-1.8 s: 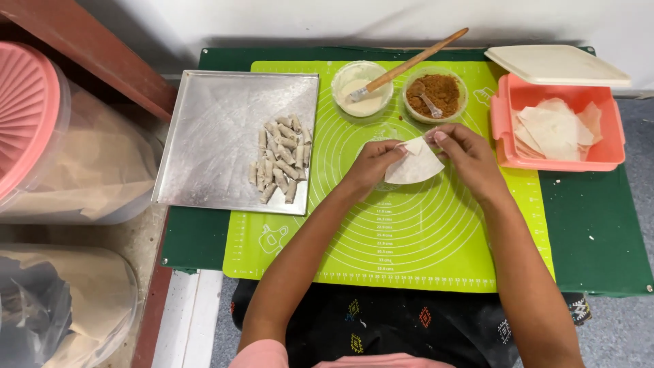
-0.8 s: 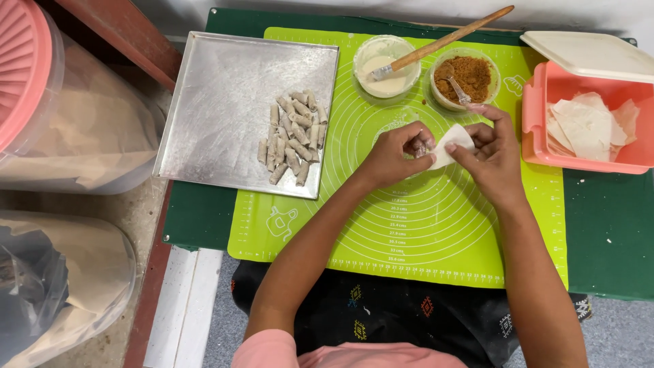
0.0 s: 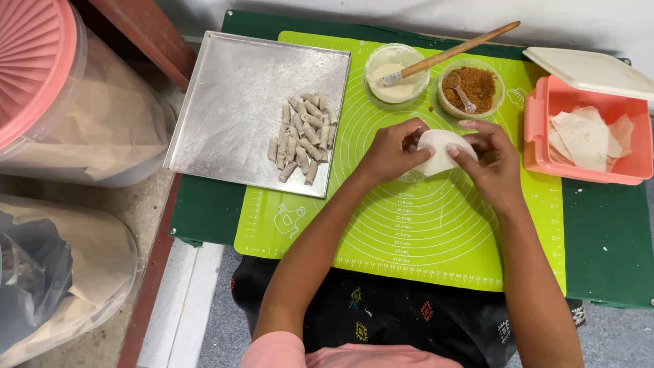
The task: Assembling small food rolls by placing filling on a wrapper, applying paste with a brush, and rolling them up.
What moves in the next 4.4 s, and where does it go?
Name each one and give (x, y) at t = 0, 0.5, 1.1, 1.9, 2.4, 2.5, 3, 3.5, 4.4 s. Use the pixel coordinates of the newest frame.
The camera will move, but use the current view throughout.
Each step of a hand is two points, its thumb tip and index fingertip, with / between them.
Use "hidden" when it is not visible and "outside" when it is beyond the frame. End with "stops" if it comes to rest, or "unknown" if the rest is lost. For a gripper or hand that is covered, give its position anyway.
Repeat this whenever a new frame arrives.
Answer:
white triangular pastry wrapper: (441, 151) (421, 162) (415, 157) (414, 164) (418, 170) stops
small clear plastic spoon: (464, 98) (464, 98) (464, 98) (464, 98) (464, 98) (464, 98) (464, 96) (480, 90) (493, 79)
left hand: (427, 153)/(428, 139) (422, 149)/(429, 140) (407, 151)/(408, 125) (406, 161)/(406, 144) (398, 141)/(400, 132) (399, 135)/(399, 127) (455, 108)/(452, 113) (447, 103)/(445, 106) (450, 103)/(446, 109)
right hand: (453, 153)/(466, 123) (433, 156)/(451, 124) (436, 169)/(432, 154) (422, 171)/(428, 156) (459, 151)/(462, 142) (477, 144)/(478, 139) (480, 103)/(486, 98) (491, 88)/(489, 79) (507, 76)/(508, 78)

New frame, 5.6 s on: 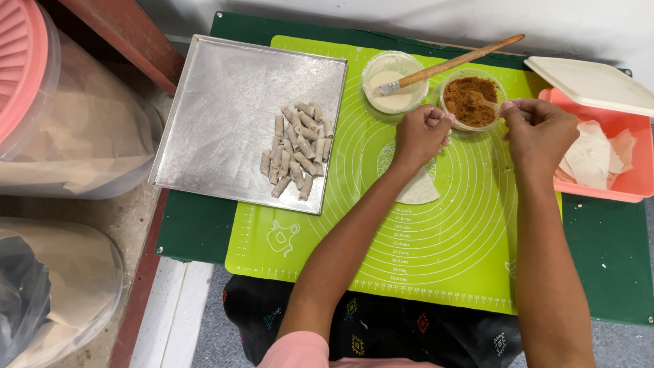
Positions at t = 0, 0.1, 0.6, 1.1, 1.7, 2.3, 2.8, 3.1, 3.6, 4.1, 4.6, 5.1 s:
small clear plastic spoon: (488, 103) (487, 104) (483, 105) (494, 116) (439, 182) (434, 183) (431, 184) (431, 183) (437, 181) (462, 166) (516, 132) (494, 120)
left hand: (451, 118)/(446, 125) (451, 119)/(447, 125) (452, 118)/(445, 127) (449, 121)/(447, 126) (407, 174)/(407, 173) (404, 188)/(402, 182) (402, 187)/(400, 183) (400, 188)/(397, 182) (403, 191)/(402, 172) (396, 186)/(398, 177) (438, 177)/(440, 146) (457, 153)/(466, 117)
right hand: (505, 103)/(508, 105) (503, 101)/(504, 105) (496, 102)/(498, 105) (507, 111)/(512, 112) (454, 180)/(457, 175) (450, 185)/(453, 178) (448, 187)/(450, 181) (449, 188)/(454, 181) (454, 183)/(458, 178) (483, 169)/(481, 163) (533, 145)/(533, 139) (506, 115)/(508, 113)

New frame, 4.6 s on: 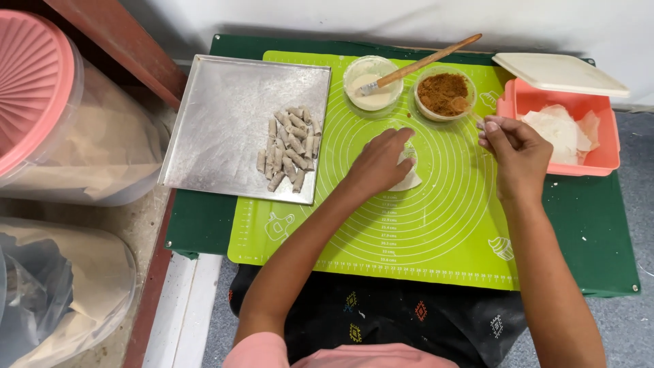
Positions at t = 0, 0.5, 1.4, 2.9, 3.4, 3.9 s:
small clear plastic spoon: (472, 113) (455, 106) hidden (445, 105) stops
wooden-handled brush: (418, 64) (418, 64) (416, 69) (478, 135) (475, 140) (463, 144)
left hand: (412, 161)/(413, 134) (428, 139)/(434, 107) (360, 105)/(360, 102) (378, 140)/(370, 136) (376, 160)/(373, 143) (376, 160)/(371, 141)
right hand: (490, 124)/(490, 120) (466, 101)/(469, 100) (425, 55)/(427, 62) (508, 124)/(499, 136) (498, 133)/(491, 138) (484, 137)/(477, 140)

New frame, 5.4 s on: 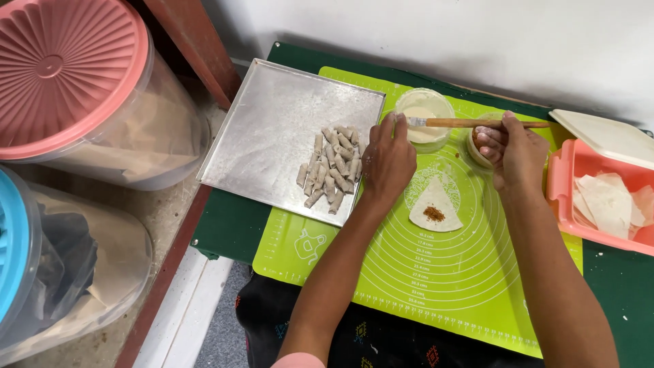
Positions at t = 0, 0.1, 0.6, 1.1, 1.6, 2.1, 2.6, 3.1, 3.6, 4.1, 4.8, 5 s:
left hand: (408, 141)/(402, 116) (407, 140)/(402, 118) (407, 142)/(404, 116) (430, 166)/(433, 161) (425, 203)/(428, 201) (431, 217)/(432, 208) (429, 219)/(441, 205) (435, 224)/(440, 213) (437, 227)/(438, 213) (433, 231)/(435, 224) (435, 223)/(426, 226) (432, 221)/(429, 222)
right hand: (505, 115)/(491, 124) (503, 114)/(490, 121) (510, 123)/(495, 131) (402, 222)/(419, 219) (445, 225)/(450, 226) (454, 221)/(467, 221) (459, 226)/(469, 224) (455, 222)/(456, 220) (446, 225)/(446, 219) (448, 225)/(444, 217) (449, 229)/(448, 223) (448, 224)/(448, 222)

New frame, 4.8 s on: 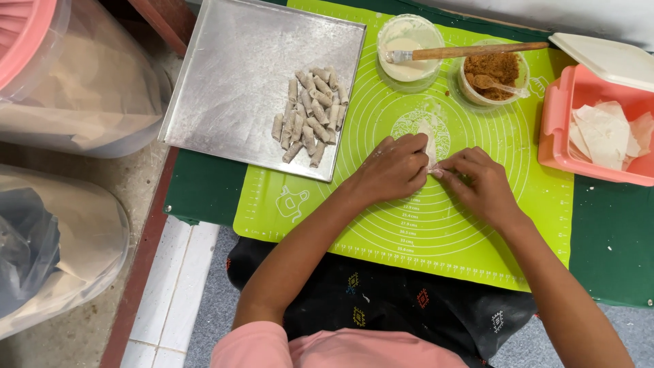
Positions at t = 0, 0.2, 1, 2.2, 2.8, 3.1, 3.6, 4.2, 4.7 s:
left hand: (424, 169)/(415, 173) (421, 167)/(418, 169) (421, 171)/(418, 168) (421, 162)/(420, 161) (418, 159)/(416, 156) (421, 159)/(421, 156) (423, 162)/(424, 152) (423, 162)/(422, 148) (420, 150)/(419, 147)
right hand: (439, 175)/(438, 168) (438, 169)/(438, 167) (435, 166)/(443, 170) (439, 161)/(442, 160) (436, 161)/(434, 155) (437, 158)/(435, 154) (437, 158)/(438, 151) (434, 155)/(434, 148) (435, 153)/(434, 146)

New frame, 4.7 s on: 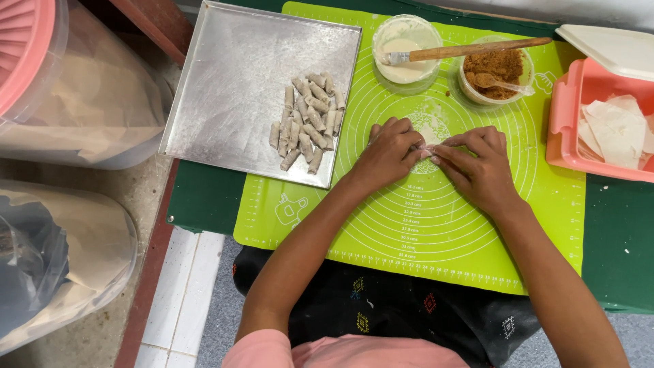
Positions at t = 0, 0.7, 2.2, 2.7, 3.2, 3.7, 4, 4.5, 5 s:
white triangular pastry wrapper: (426, 149) (427, 146) (431, 139) (431, 138) (430, 134) (429, 133) (429, 119) (408, 111) (322, 108)
left hand: (420, 153)/(419, 150) (421, 151)/(418, 145) (423, 139)/(422, 134) (422, 138)/(421, 135) (420, 134)/(425, 131) (416, 133)/(417, 133) (417, 127)/(418, 119) (395, 123)/(396, 116) (314, 138)/(318, 127)
right hand: (435, 156)/(433, 149) (436, 151)/(433, 141) (437, 141)/(438, 131) (436, 140)/(436, 132) (438, 133)/(436, 126) (455, 123)/(447, 117) (437, 136)/(445, 125) (412, 115)/(417, 109) (330, 107)/(331, 107)

